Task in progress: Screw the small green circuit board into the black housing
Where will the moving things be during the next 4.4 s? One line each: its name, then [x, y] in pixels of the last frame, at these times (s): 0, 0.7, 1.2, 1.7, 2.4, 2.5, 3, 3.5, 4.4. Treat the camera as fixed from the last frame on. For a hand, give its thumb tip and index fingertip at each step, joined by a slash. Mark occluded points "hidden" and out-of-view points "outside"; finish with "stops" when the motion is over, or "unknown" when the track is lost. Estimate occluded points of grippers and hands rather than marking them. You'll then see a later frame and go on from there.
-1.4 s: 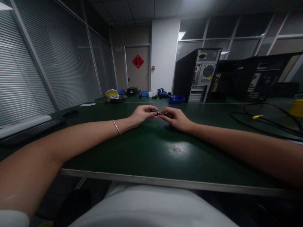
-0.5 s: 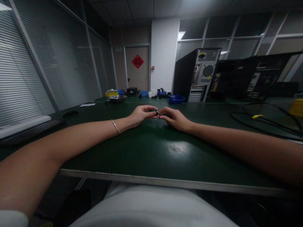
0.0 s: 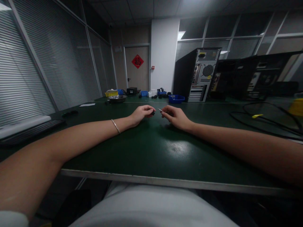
small black housing: [152, 113] [152, 118] [152, 120] [151, 119] [150, 119] [151, 119] [150, 118] [150, 115] [150, 115]
small green circuit board: hidden hidden [160, 122] [162, 122] [161, 120] [161, 120] [160, 119] [160, 117] [161, 114]
left hand: [155, 111]/[156, 112] [160, 122]/[161, 123] [162, 128]/[156, 123] [161, 125]/[161, 121] [160, 124]/[160, 120] [160, 124]/[160, 120] [160, 123]/[159, 119] [160, 117]/[158, 116] [160, 118]/[158, 114]
right hand: [162, 114]/[160, 114] [161, 115]/[160, 115] [166, 122]/[160, 119] [163, 125]/[159, 119] [162, 125]/[158, 118] [162, 125]/[158, 118] [161, 121]/[159, 117] [162, 118]/[161, 117] [162, 112]/[162, 115]

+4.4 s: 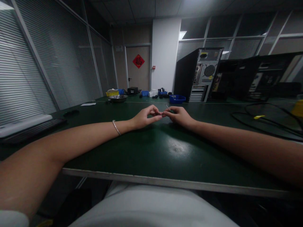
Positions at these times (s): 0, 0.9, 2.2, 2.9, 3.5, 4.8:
small screwdriver: [170, 110] [170, 111] [169, 114] [169, 114] [168, 115] [167, 116]
small black housing: [151, 115] [157, 111] [158, 114] stops
left hand: [161, 118]/[159, 114] [159, 116]/[160, 107] [160, 121]/[161, 111] stops
right hand: [163, 113]/[163, 115] [164, 113]/[163, 110] [163, 117]/[160, 112] [162, 117]/[160, 113] stops

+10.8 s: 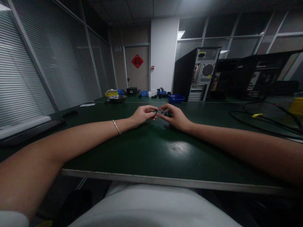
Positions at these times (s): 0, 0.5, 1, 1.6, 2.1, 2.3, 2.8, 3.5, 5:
left hand: [156, 115]/[159, 110] [155, 111]/[158, 109] [157, 114]/[158, 109] [158, 114]/[159, 110] [155, 110]/[159, 108] [156, 113]/[158, 108] [157, 113]/[154, 109] [157, 113]/[157, 110] [160, 120]/[160, 115]

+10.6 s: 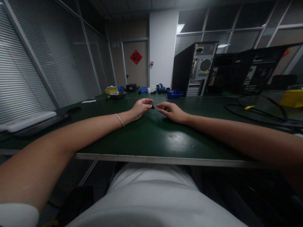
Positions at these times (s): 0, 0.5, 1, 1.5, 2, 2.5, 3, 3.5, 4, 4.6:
small black housing: [152, 106] [152, 108] [153, 107] [154, 108] [154, 107] [153, 110] [153, 114] [150, 109] stops
small green circuit board: [153, 106] [153, 106] [154, 106] [156, 107] [155, 107] [156, 110] [157, 113] [157, 116] stops
left hand: [153, 107]/[154, 101] [152, 108]/[155, 104] [156, 110]/[158, 105] [156, 109]/[158, 104] [156, 109]/[157, 105] [158, 114]/[160, 116] [160, 121]/[161, 117] [154, 103]/[153, 106] [152, 106]/[153, 104] [152, 107]/[154, 105]
right hand: [159, 111]/[154, 108] [160, 110]/[156, 106] [160, 110]/[156, 107] [160, 109]/[157, 106] [161, 108]/[158, 106] [160, 108]/[158, 108] [160, 108]/[159, 108] [160, 114]/[158, 112] [159, 115]/[159, 113] [158, 116]/[159, 115]

